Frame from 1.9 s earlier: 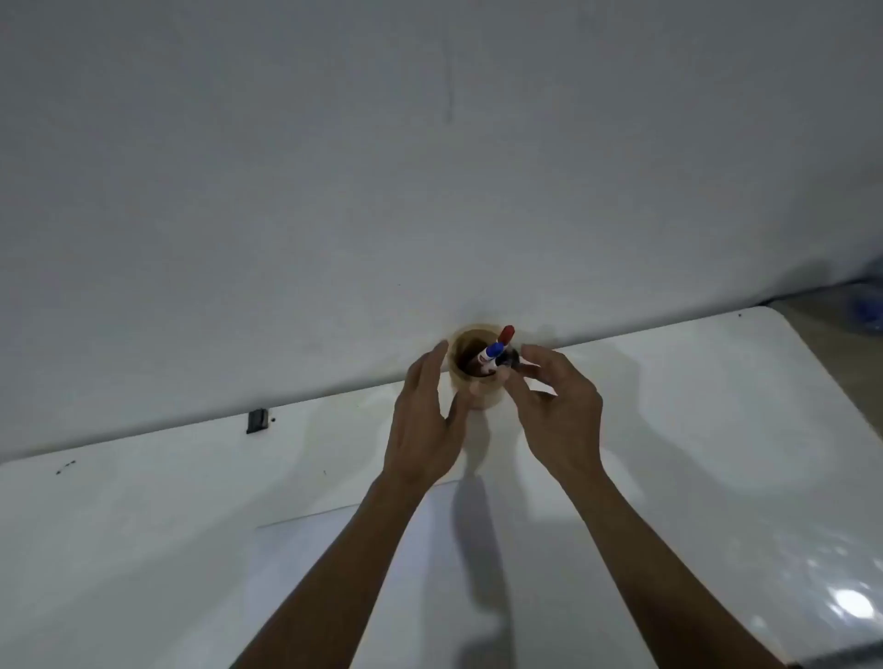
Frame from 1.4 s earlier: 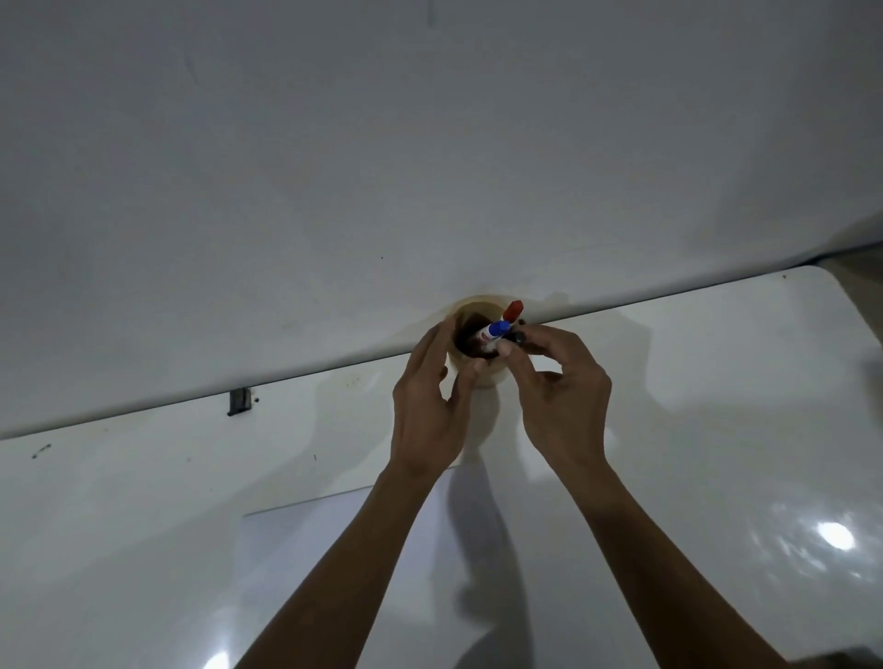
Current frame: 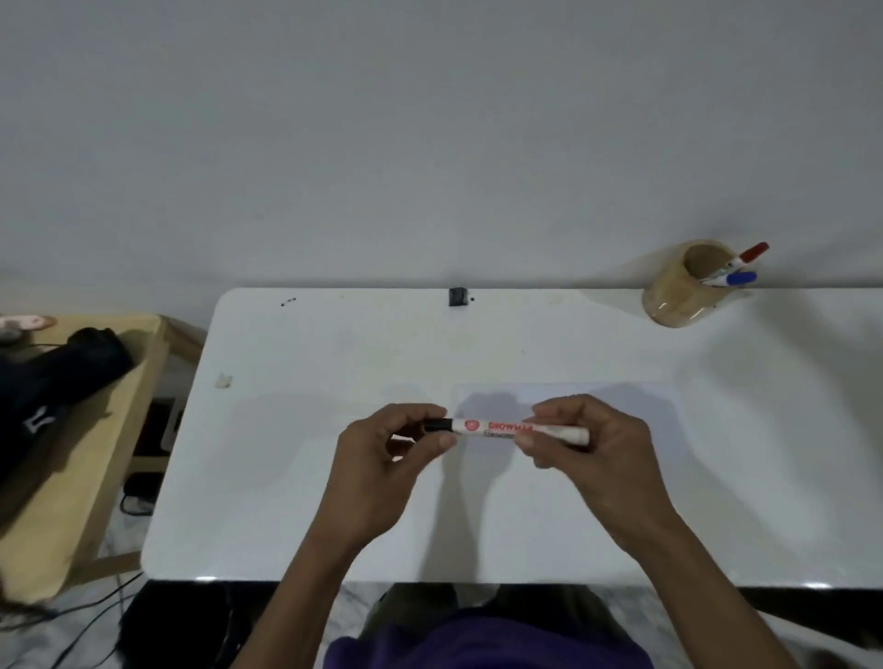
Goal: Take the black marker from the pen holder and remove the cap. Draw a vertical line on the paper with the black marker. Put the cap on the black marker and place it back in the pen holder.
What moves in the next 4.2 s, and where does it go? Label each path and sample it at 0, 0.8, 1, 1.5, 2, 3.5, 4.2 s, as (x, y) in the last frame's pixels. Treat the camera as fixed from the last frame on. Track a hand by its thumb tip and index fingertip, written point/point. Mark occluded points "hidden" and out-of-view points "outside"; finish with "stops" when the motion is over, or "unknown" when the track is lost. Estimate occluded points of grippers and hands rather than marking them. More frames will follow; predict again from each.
black marker: (508, 430) (525, 397) (541, 396) (548, 397) (523, 390) (528, 374) (526, 365)
black marker cap: (437, 425) (390, 390) (391, 374) (396, 373) (396, 373) (396, 373) hidden
left hand: (444, 435)/(446, 418) (398, 394)/(394, 390) (391, 379)/(390, 376) (403, 393)/(377, 369) (465, 449)/(454, 416) (464, 444)/(450, 410) (407, 373)/(407, 370)
right hand: (520, 443)/(532, 420) (522, 388)/(517, 388) (537, 387)/(532, 389) (514, 393)/(525, 389) (491, 385)/(502, 387) (493, 376)/(510, 369) (508, 361)/(515, 364)

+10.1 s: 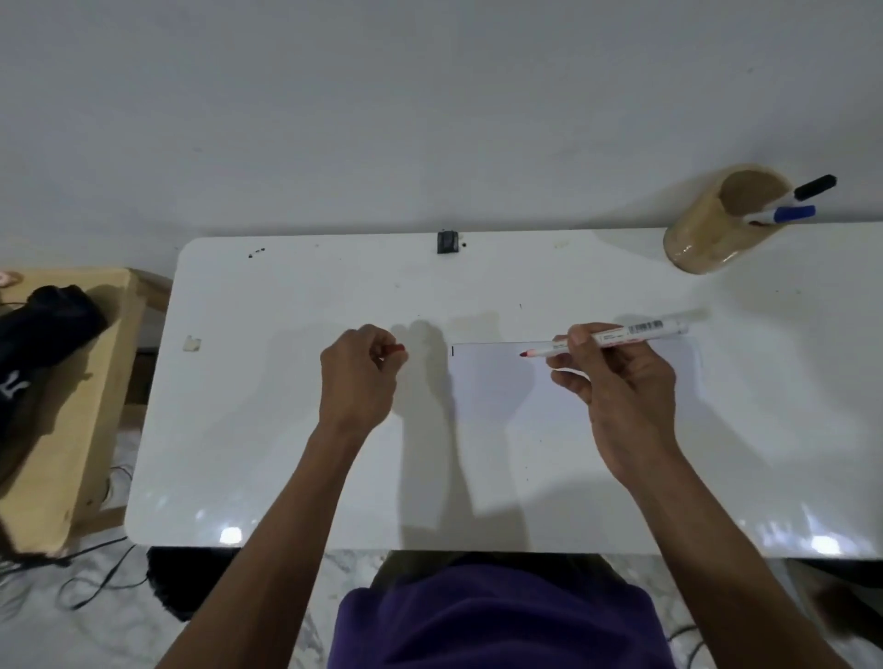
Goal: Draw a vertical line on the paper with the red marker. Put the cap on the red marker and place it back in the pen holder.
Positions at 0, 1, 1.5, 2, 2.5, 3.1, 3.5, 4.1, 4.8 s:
red marker: (607, 338) (517, 345) (515, 347) (515, 349) (515, 351) (540, 320) (539, 341) (492, 379) (515, 410)
red marker cap: (396, 349) (400, 343) (400, 343) (400, 343) (400, 343) (401, 344) (402, 345) (393, 376) (423, 402)
left hand: (401, 351)/(394, 350) (456, 413)/(447, 375) (457, 411)/(446, 373) (458, 411)/(445, 373) (456, 411)/(445, 374) (422, 379)/(398, 345) (399, 353)/(398, 352) (382, 385)/(402, 373) (418, 418)/(440, 398)
right hand: (577, 332)/(574, 333) (482, 345)/(495, 345) (480, 344)/(492, 345) (479, 348)/(492, 352) (480, 351)/(494, 357) (502, 329)/(517, 315) (513, 345)/(523, 335) (482, 376)/(480, 372) (498, 410)/(494, 397)

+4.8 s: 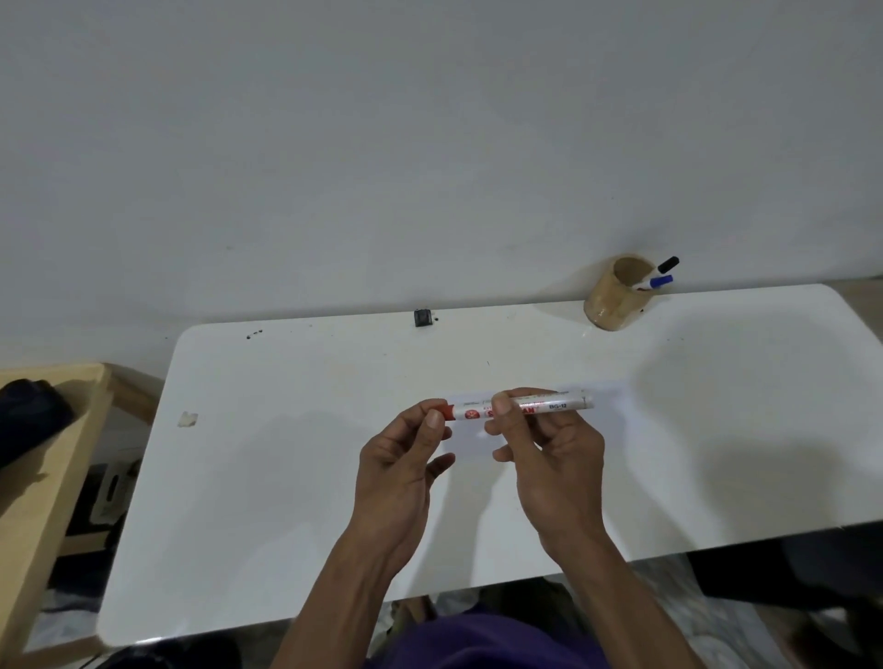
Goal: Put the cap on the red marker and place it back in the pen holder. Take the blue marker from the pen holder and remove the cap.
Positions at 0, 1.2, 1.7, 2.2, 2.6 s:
red marker: (513, 407) (716, 212) (643, 268) stops
red marker cap: (441, 412) (749, 193) (697, 233) (656, 265) (656, 265)
left hand: (443, 419)/(455, 407) (666, 290)/(638, 249) (660, 290)/(645, 248) (657, 286)/(631, 253) (664, 292)/(635, 254)
right hand: (505, 398)/(499, 394) (734, 194)/(773, 172) (667, 242)/(663, 239) (660, 273)/(663, 272) (693, 258)/(691, 263)

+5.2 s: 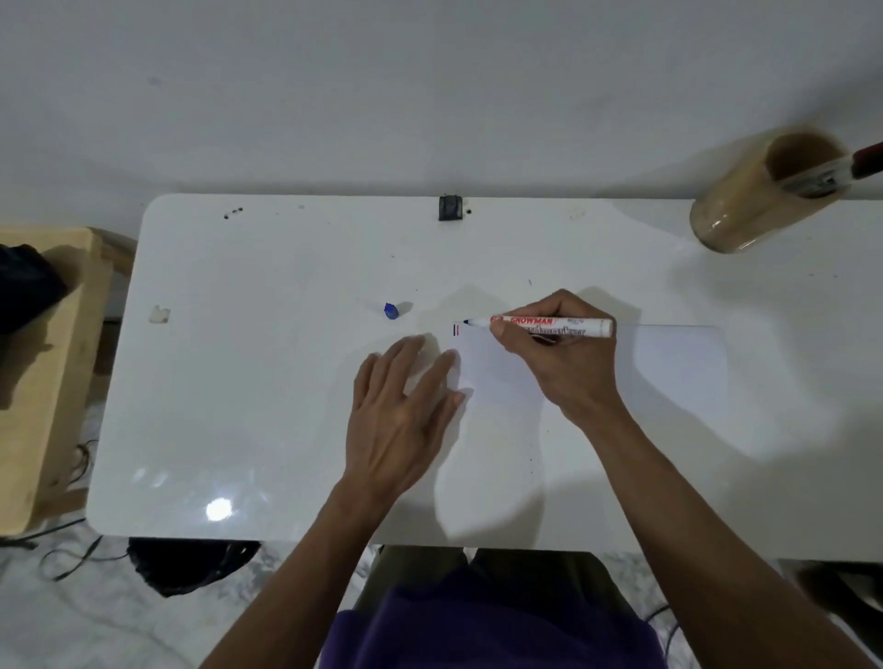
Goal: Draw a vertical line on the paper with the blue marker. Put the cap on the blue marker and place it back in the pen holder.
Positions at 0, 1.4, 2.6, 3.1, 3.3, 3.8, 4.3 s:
blue marker: (541, 326) (530, 336) (548, 344) (543, 384) (576, 384) (714, 323) outside
blue marker cap: (390, 310) (390, 310) (412, 324) (437, 372) (469, 361) (668, 278) outside
left hand: (456, 392)/(442, 356) (455, 393)/(443, 358) (402, 330)/(430, 327) (433, 376)/(460, 365) (466, 365)/(490, 355) (690, 286)/(697, 294) (878, 215)/(806, 161)
right hand: (498, 323)/(518, 327) (492, 335)/(511, 341) (520, 325)/(517, 338) (516, 370)/(510, 370) (552, 367)/(552, 361) (686, 325)/(708, 304) outside

